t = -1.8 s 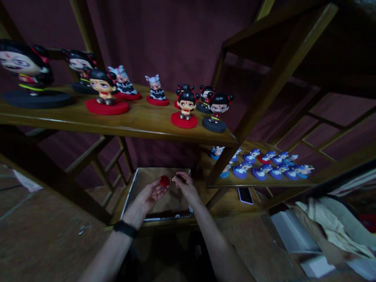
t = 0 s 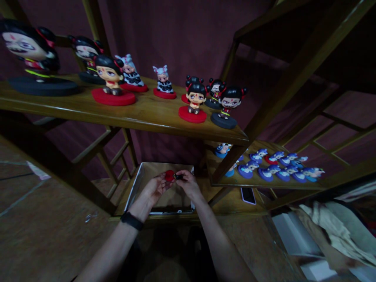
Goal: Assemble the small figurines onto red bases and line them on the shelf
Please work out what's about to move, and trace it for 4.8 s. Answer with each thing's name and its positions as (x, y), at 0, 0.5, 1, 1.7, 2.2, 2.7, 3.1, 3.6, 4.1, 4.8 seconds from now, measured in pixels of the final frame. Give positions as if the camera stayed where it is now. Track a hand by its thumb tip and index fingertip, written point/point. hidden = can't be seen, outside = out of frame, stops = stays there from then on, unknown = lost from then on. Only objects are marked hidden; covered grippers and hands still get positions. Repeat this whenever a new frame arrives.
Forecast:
left hand: (166, 177)/(170, 172) (168, 177)/(170, 170) (170, 179)/(172, 170) (169, 179)/(172, 170) (170, 178)/(172, 171) (170, 178)/(171, 173) (169, 177)/(169, 174) (170, 176)/(170, 174) (174, 179)/(172, 176) (171, 187)/(178, 178)
right hand: (177, 181)/(177, 175) (177, 177)/(177, 173) (177, 175)/(178, 173) (178, 175)/(179, 173) (177, 176)/(179, 173) (177, 177)/(178, 173) (177, 180)/(176, 175) (177, 178)/(177, 174) (176, 178)/(178, 174) (175, 185)/(176, 182)

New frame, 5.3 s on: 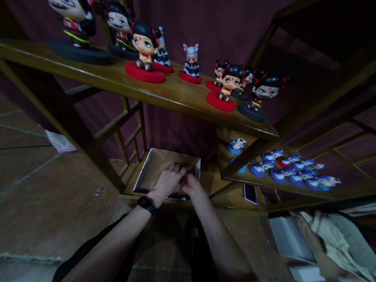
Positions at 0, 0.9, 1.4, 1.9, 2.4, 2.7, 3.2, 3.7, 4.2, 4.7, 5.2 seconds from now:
round red base: hidden (181, 165) (178, 165) (174, 166) (176, 172) (177, 171) (177, 169) (177, 169) (179, 172) stops
small black-haired figurine: hidden (185, 169) (183, 167) (179, 166) stops
left hand: (179, 176)/(188, 171) (182, 168)/(182, 165) (180, 168)/(177, 166) stops
right hand: (181, 170)/(181, 170) (183, 170)/(184, 166) (182, 169)/(181, 165) (179, 171)/(179, 163) (180, 170)/(179, 167) stops

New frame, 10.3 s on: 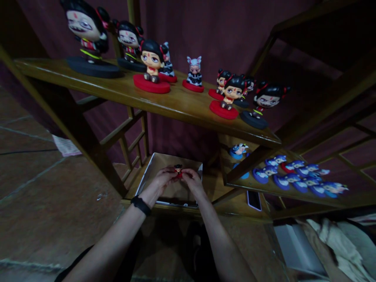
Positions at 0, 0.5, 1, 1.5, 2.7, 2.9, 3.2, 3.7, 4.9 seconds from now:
round red base: (179, 175) (178, 176) (177, 176) (178, 176) (180, 177) (181, 179) (182, 193) (188, 223) (182, 236)
small black-haired figurine: (178, 168) (177, 168) (177, 169) (178, 168) (181, 170) (181, 172) (183, 186) (189, 213) (184, 226)
left hand: (179, 174)/(177, 170) (179, 173)/(179, 169) (178, 173)/(177, 170) (179, 173)/(178, 169) (181, 175)/(180, 171) (180, 178)/(179, 174) (183, 193)/(180, 187) (187, 220)/(186, 211) (187, 232)/(184, 231)
right hand: (183, 174)/(182, 172) (183, 175)/(180, 172) (182, 175)/(180, 172) (183, 175)/(181, 172) (182, 174)/(182, 173) (183, 176)/(182, 175) (184, 191)/(185, 190) (194, 223)/(192, 218) (183, 240)/(186, 233)

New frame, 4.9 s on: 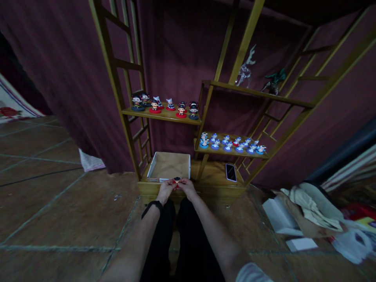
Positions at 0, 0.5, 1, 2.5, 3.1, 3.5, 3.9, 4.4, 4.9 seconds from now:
small black-haired figurine: (177, 180) (179, 180) (184, 178) (183, 180) (184, 180) (180, 181) (174, 176) stops
left hand: (179, 184)/(178, 184) (177, 184)/(178, 182) (179, 181)/(182, 174) (177, 183)/(180, 178) (177, 183)/(180, 178) (176, 183)/(178, 179) stops
right hand: (176, 183)/(179, 184) (178, 182)/(179, 182) (183, 181)/(183, 176) (184, 184)/(180, 178) (184, 184)/(180, 178) (181, 183)/(179, 180) (178, 179)/(179, 178) stops

